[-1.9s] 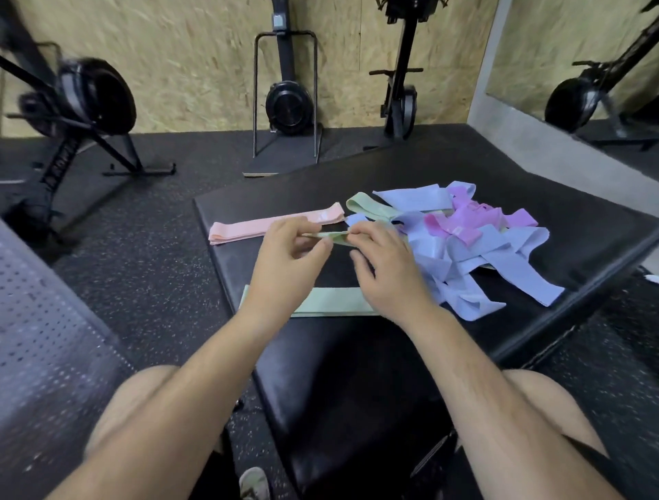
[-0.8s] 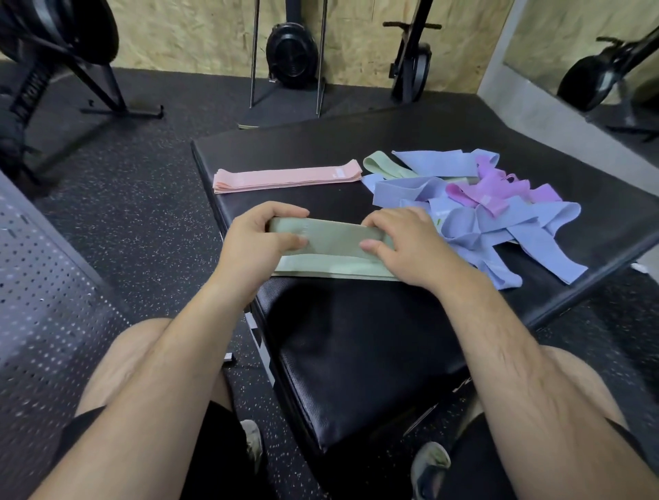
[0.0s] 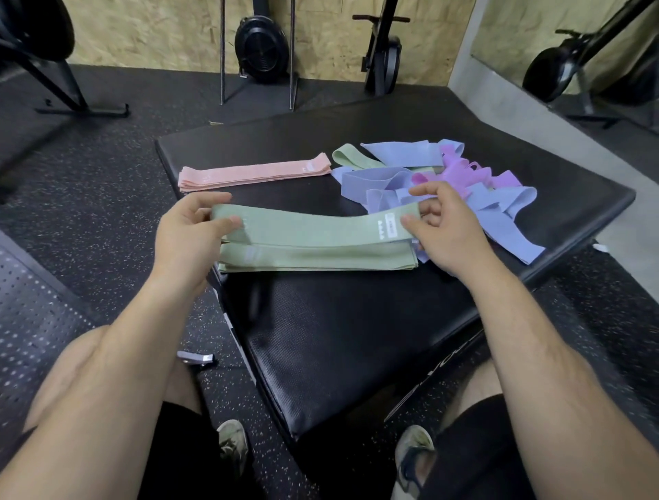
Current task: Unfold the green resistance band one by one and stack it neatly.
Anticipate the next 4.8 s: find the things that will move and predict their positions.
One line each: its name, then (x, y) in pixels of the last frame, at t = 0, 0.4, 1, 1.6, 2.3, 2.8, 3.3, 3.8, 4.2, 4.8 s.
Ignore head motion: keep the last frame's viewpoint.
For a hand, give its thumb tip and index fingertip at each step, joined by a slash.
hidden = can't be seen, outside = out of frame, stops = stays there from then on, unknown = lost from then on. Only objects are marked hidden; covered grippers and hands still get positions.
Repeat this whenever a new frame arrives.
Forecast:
green resistance band: (317, 229) (314, 254) (318, 253) (320, 260) (314, 262) (312, 257) (318, 259) stops
green resistance band: (356, 158) (356, 158) (356, 158) (356, 158) (356, 158) (356, 158) (356, 158) (356, 158) (362, 154) (371, 148)
left hand: (240, 222)/(233, 197) (234, 242)/(232, 224) (240, 248)/(238, 249) (227, 251)/(228, 241) (231, 249)/(223, 240) (244, 257)/(225, 234) (245, 257)/(234, 244) (335, 207)/(337, 194) (378, 158)/(381, 156) (377, 169)/(381, 164)
right hand: (403, 216)/(408, 193) (398, 241)/(399, 226) (399, 245)/(411, 247) (405, 256)/(405, 228) (405, 254)/(414, 233) (383, 262)/(392, 254) (386, 262)/(387, 254) (372, 197)/(372, 191) (387, 175)/(392, 167) (393, 175)/(399, 168)

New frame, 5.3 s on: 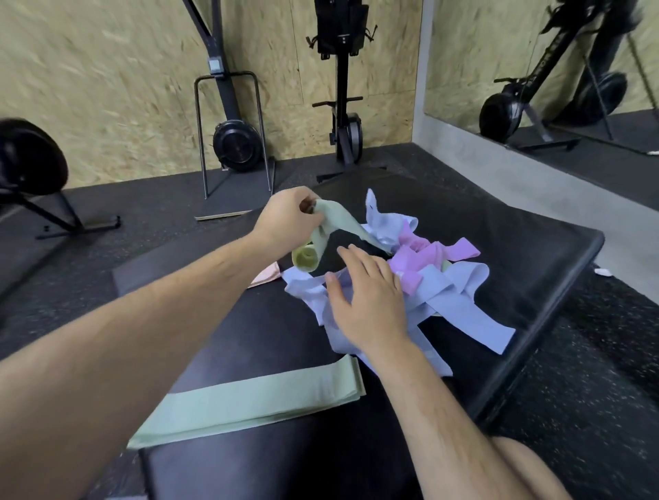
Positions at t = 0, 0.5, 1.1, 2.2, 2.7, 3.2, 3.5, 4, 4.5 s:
green resistance band: (340, 219) (301, 241) (234, 300) hidden outside outside outside outside outside
green resistance band: (307, 255) (275, 268) (244, 330) (209, 388) stops
left hand: (316, 213)/(319, 210) (276, 219)/(272, 223) (233, 257)/(251, 246) (192, 363)/(191, 365) (148, 396)/(144, 399) (137, 385)/(132, 385) (140, 392)/(137, 375) (204, 407)/(195, 367) (250, 419)/(252, 379)
right hand: (332, 274)/(343, 252) (333, 287)/(339, 258) (283, 323)/(284, 288) (230, 421)/(241, 401) (339, 414)/(340, 383) (331, 365)/(335, 326) (338, 363)/(337, 333) (328, 369)/(325, 355) (286, 412)/(279, 368)

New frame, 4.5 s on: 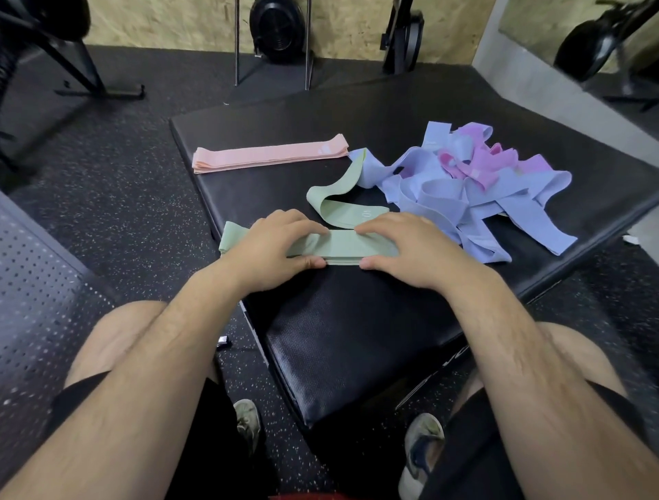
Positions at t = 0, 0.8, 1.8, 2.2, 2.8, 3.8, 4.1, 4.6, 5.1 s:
green resistance band: (332, 199) (341, 177) (331, 173) (320, 187) (323, 198) (312, 201) (314, 174) (333, 187) (334, 241)
left hand: (325, 260)/(326, 231) (338, 217)/(327, 218) (322, 180)/(313, 161) (310, 201)/(308, 183) (288, 193)/(293, 197) (271, 176)/(273, 174) (248, 164)/(247, 164) (226, 162)/(226, 168) (242, 212)/(242, 218)
right hand: (359, 260)/(354, 226) (357, 212)/(344, 205) (335, 213)/(324, 199) (338, 204)/(332, 186) (323, 230)/(304, 217) (337, 225)/(338, 210) (362, 186)/(373, 189) (420, 194)/(428, 176) (415, 234)/(425, 216)

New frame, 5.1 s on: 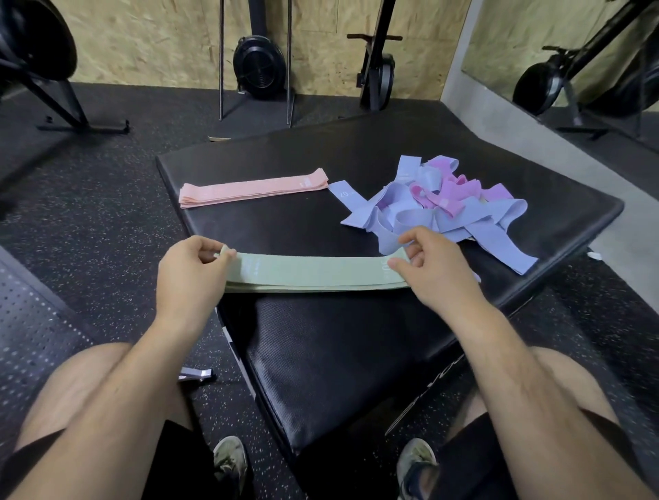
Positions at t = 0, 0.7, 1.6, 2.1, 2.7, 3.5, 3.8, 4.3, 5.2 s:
green resistance band: hidden hidden hidden hidden (478, 224) (493, 170) (502, 132) (592, 39) (517, 125)
left hand: (229, 245)/(228, 251) (225, 261)/(219, 283) (233, 254)/(218, 245) (440, 239)/(440, 237) (464, 247)/(458, 245) (490, 147)/(511, 145) (504, 90)/(528, 72) outside outside
right hand: (392, 260)/(399, 243) (387, 264)/(400, 259) (392, 257)/(407, 255) (473, 242)/(464, 244) (489, 258)/(484, 236) (518, 197)/(522, 151) (564, 112)/(563, 67) outside outside

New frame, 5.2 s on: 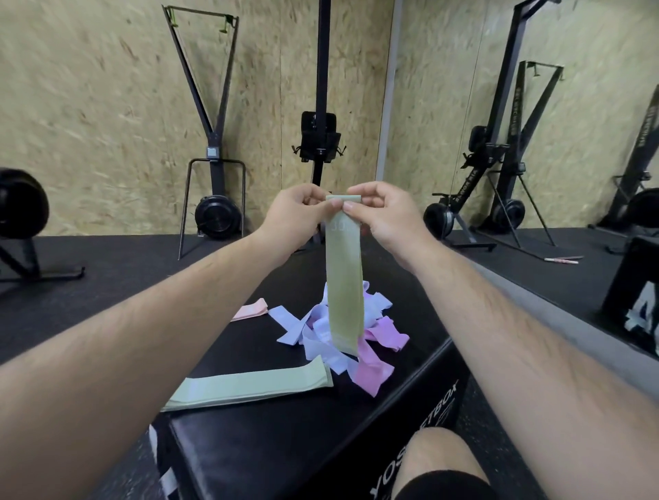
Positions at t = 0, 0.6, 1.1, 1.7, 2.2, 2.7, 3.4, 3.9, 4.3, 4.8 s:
stack of green resistance bands: (247, 388) (247, 388) (247, 388) (247, 388) (247, 388) (247, 388) (248, 384) (248, 388) (252, 391) (236, 368)
green resistance band: (345, 273) (332, 316) (304, 327) (306, 318) (257, 329) (247, 368) (249, 380) (248, 390) (252, 402) (237, 367)
purple resistance band: (373, 361) (335, 398) (351, 337) (377, 346) stops
left hand: (340, 199)/(332, 206) (334, 254)/(326, 261) (295, 264)/(292, 270) (297, 249)/(291, 255) (215, 279)/(212, 283) (173, 357)/(168, 362) (183, 382)/(174, 385) (177, 392)/(173, 385) (176, 409)/(186, 390) (159, 373)/(158, 358)
right hand: (345, 206)/(349, 194) (338, 411)/(338, 399) (356, 337)/(361, 335) (298, 273)/(296, 276) (291, 372)/(288, 369) (318, 356)/(318, 351) (315, 371)/(328, 375) (319, 382)/(322, 364) (326, 388)/(314, 365) (309, 357)/(315, 338)

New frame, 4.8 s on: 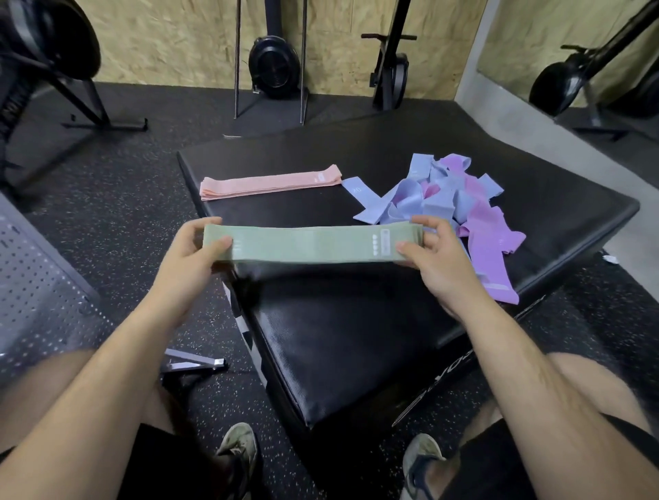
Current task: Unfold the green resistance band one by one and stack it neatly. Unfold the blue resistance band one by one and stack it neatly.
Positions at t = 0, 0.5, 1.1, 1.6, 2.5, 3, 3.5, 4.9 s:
stack of green resistance bands: (312, 245) (265, 205) (262, 199) (269, 202) stops
green resistance band: (312, 244) (265, 204) (263, 197) (269, 198) stops
blue resistance band: (402, 211) (402, 211) (402, 211) (402, 211) (402, 211) (403, 245) (366, 282) (413, 296)
left hand: (225, 237)/(223, 220) (199, 205)/(188, 201) (212, 196)/(184, 194) (266, 219)/(267, 204) (386, 245)/(394, 235) (392, 267)/(393, 238) (348, 278)/(349, 266) (420, 270)/(421, 270)
right hand: (401, 246)/(410, 223) (332, 191)/(340, 179) (315, 191)/(323, 175) (288, 217)/(286, 201) (415, 251)/(414, 242) (411, 250)/(402, 229) (376, 296)/(369, 284) (445, 250)/(441, 239)

